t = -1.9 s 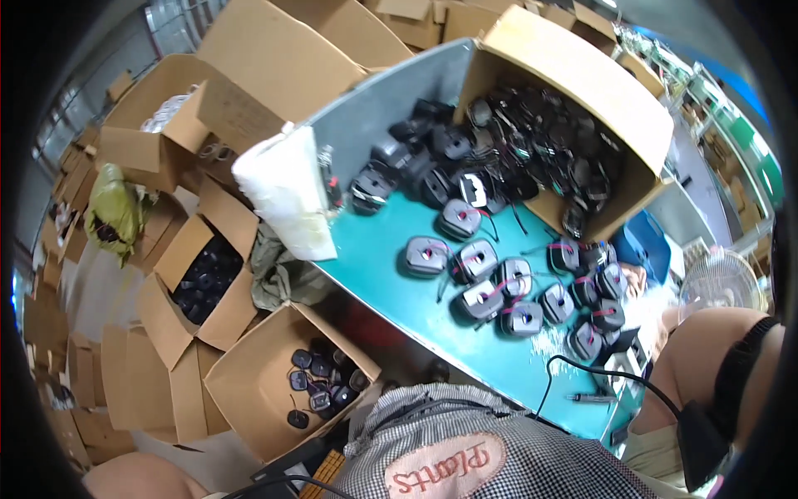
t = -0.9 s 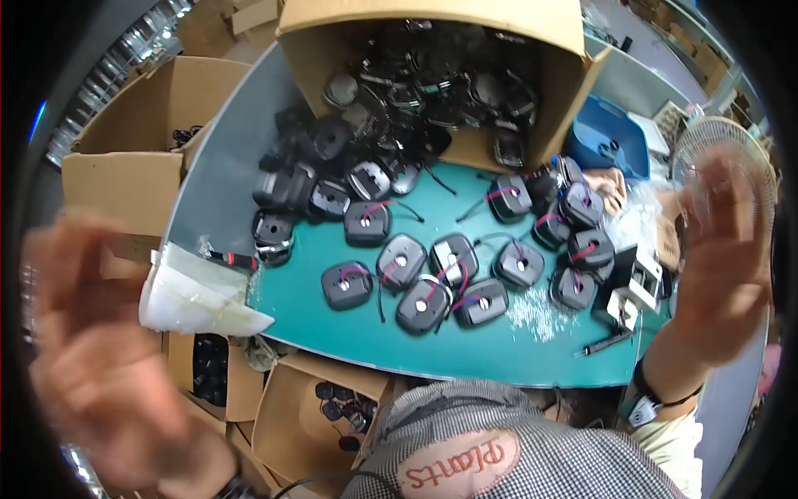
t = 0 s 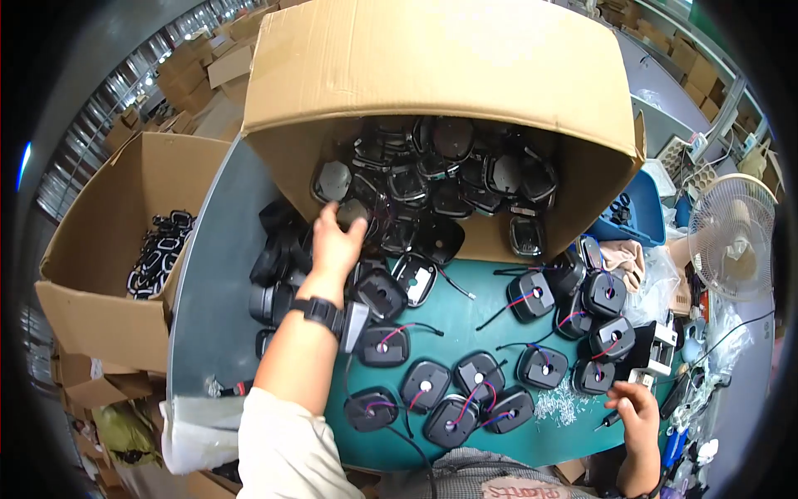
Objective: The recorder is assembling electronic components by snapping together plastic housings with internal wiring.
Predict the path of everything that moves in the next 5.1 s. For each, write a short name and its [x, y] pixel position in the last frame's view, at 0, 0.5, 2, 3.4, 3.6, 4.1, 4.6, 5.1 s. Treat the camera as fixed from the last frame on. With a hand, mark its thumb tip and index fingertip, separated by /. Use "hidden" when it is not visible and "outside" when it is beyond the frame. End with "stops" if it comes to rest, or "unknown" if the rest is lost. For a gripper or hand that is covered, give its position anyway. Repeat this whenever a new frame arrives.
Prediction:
black plastic housing shell: [379, 293] [379, 293] [379, 293] [426, 355] [466, 413] [519, 459] stops
wired lamp module with clear lens: [332, 181] hidden [527, 456] [516, 460] [513, 460] [517, 451] hidden hidden
left hand: [359, 222]/[333, 207] [347, 177]/[318, 167] [516, 466]/[521, 439] [399, 375]/[399, 348] [442, 432]/[443, 401] [501, 466]/[504, 446] [509, 454]/[521, 445] [510, 449]/[514, 444]
right hand: [618, 404]/[617, 388] [607, 428]/[609, 417] [538, 473]/[533, 489] [544, 442]/[520, 434] [531, 447]/[517, 440] [536, 454]/[527, 447] [534, 456]/[529, 451] [540, 459]/[544, 437]

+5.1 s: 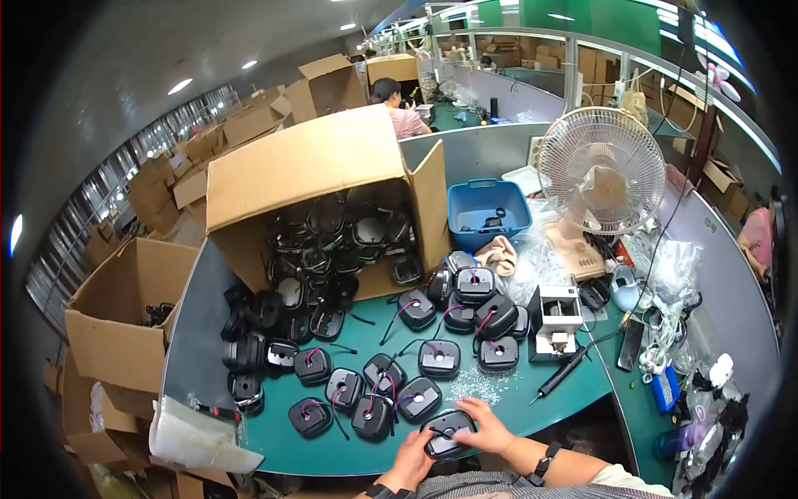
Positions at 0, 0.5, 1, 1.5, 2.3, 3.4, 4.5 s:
black plastic housing shell: [448, 433] [436, 439] [433, 444] [442, 433] [435, 413] [417, 416] [410, 404]
wired lamp module with clear lens: hidden hidden hidden [434, 391] [436, 387] [412, 392] [405, 384]
left hand: [429, 427]/[435, 426] [431, 439]/[427, 434] [430, 446]/[420, 434] [429, 454]/[430, 423] [435, 422]/[397, 401] [430, 458]/[381, 393] [412, 427]/[386, 388]
right hand: [460, 430]/[457, 410] [473, 442]/[466, 437] [434, 426]/[444, 419] [462, 375]/[443, 380] [476, 377]/[432, 389] [435, 443]/[434, 365] [415, 426]/[423, 374]

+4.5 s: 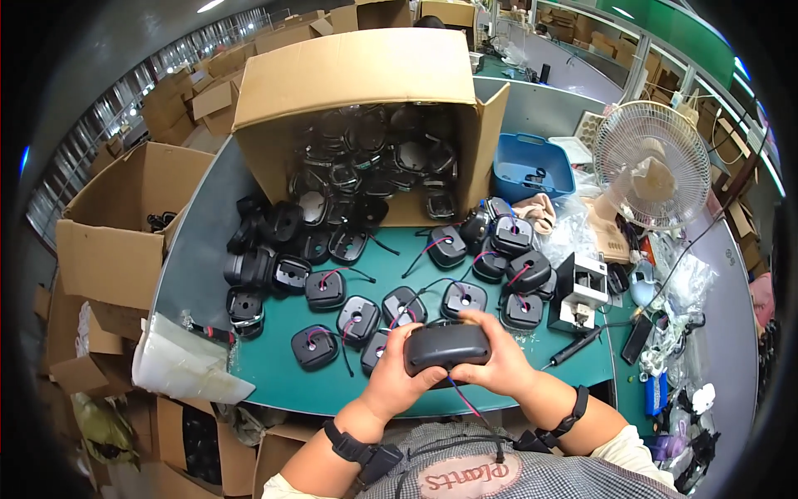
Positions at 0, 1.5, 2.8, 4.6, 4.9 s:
black plastic housing shell: [446, 349] [392, 267] stops
black plastic housing shell: [292, 273] [292, 273] [292, 273] [434, 280] [466, 308]
wired lamp module with clear lens: hidden [324, 191] [392, 309] [466, 352] [456, 357]
left hand: [448, 376]/[419, 327] [333, 203]/[324, 186] [284, 288]/[283, 281] [395, 259]/[413, 252] [430, 293]/[448, 288]
right hand: [452, 376]/[464, 317] [425, 272]/[427, 263] [441, 263]/[424, 274] [448, 302]/[443, 298] [470, 300]/[467, 286]

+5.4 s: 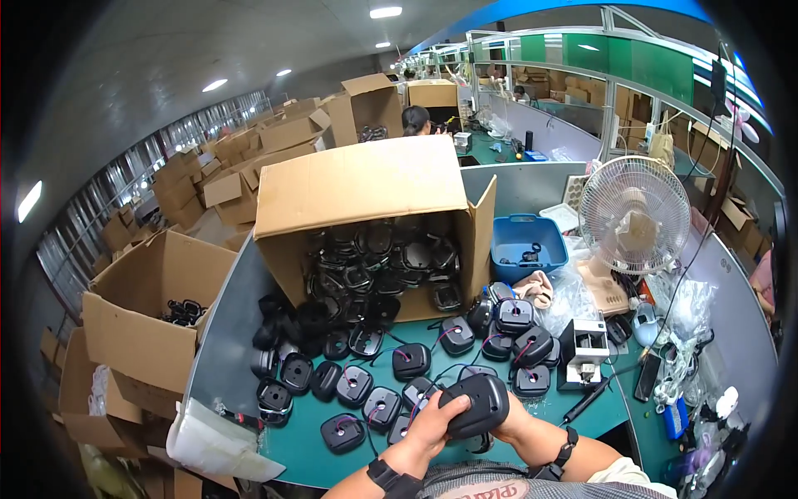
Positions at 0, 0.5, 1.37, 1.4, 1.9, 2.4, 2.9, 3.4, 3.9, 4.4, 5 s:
black plastic housing shell: [474, 405] [449, 383] [437, 382] [435, 382] [416, 369] [438, 392] [439, 396] [452, 390] [457, 388] [450, 386] [450, 378]
wired lamp module with clear lens: [475, 440] [450, 425] [453, 392] [454, 391] [456, 370] [470, 381] [471, 381] [461, 362] [460, 364] [452, 360] [448, 362]
left hand: [466, 399]/[467, 393] [461, 390]/[446, 375] [417, 389]/[415, 383] [414, 386]/[419, 380] [388, 375]/[428, 363] [397, 394]/[413, 376] [399, 387]/[417, 377] [433, 399]/[420, 368] [446, 397]/[423, 355] [424, 389]/[432, 368] [461, 409]/[422, 357]
right hand: [473, 398]/[466, 391] [449, 406]/[452, 386] [473, 412]/[472, 399] [473, 418]/[471, 404] [450, 407]/[452, 350] [479, 364]/[470, 355] [493, 371]/[458, 359] [499, 358]/[457, 357] [503, 355]/[454, 362] [493, 349]/[463, 349] [480, 370]/[467, 351]

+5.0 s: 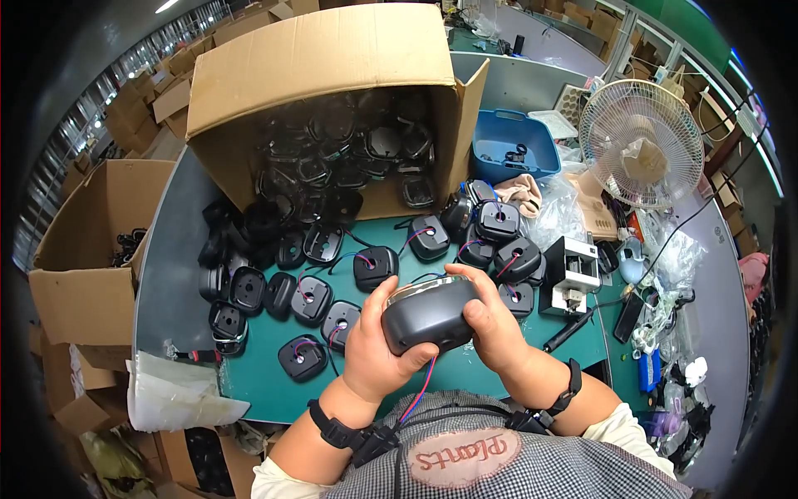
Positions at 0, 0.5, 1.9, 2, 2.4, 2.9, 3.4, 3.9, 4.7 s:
black plastic housing shell: [430, 317] [435, 326] [427, 271] stops
black plastic housing shell: [323, 241] [323, 241] [323, 241] [323, 241] [323, 247] [342, 257] [332, 252] [335, 260] [492, 307]
wired lamp module with clear lens: hidden hidden [276, 204] [276, 204] [276, 204] [276, 204] [271, 185] [268, 195] [408, 369]
left hand: [443, 359]/[389, 277] [445, 365]/[397, 293] [292, 294]/[286, 286] [289, 280]/[284, 272] [314, 259]/[316, 257] [341, 270]/[344, 261] [284, 181]/[290, 172] [263, 189]/[259, 179] [411, 378]/[414, 362]
right hand: [471, 305]/[449, 269] [453, 339]/[453, 274] [437, 269]/[456, 252] [440, 275]/[457, 255] [455, 275]/[463, 254] [359, 274]/[350, 251] [343, 271]/[347, 257] [347, 277]/[349, 266] [497, 336]/[503, 326]

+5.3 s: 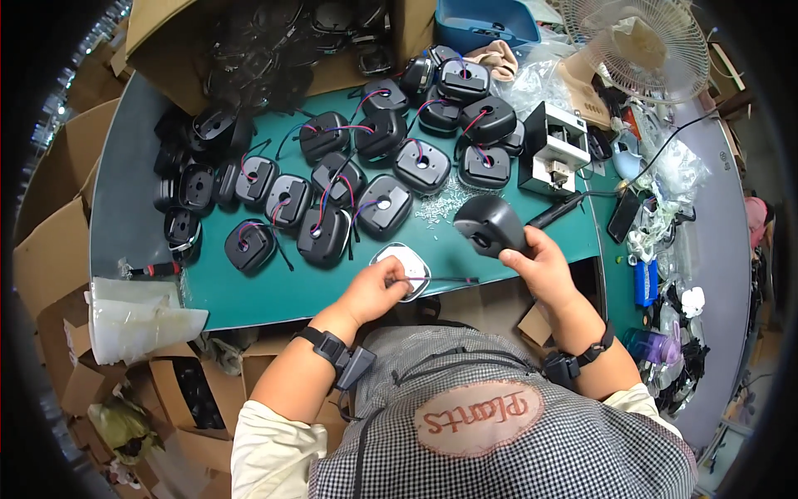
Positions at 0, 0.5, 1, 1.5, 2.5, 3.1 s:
black plastic housing shell: [489, 226] [463, 236] [432, 257] [410, 285] [396, 252] [410, 311]
wired lamp module with clear lens: [401, 271] [400, 278] [396, 284] [388, 263] [436, 245] [399, 232]
left hand: [405, 293]/[400, 288] [390, 252]/[395, 246] [384, 255]/[395, 255] [393, 285]/[396, 278] [354, 247]/[380, 232] [391, 351]/[388, 270]
right hand: [501, 253]/[502, 243] [503, 240]/[489, 238] [472, 253]/[454, 251] [438, 293]/[426, 289] [450, 229]/[402, 233] [449, 203]/[391, 215]

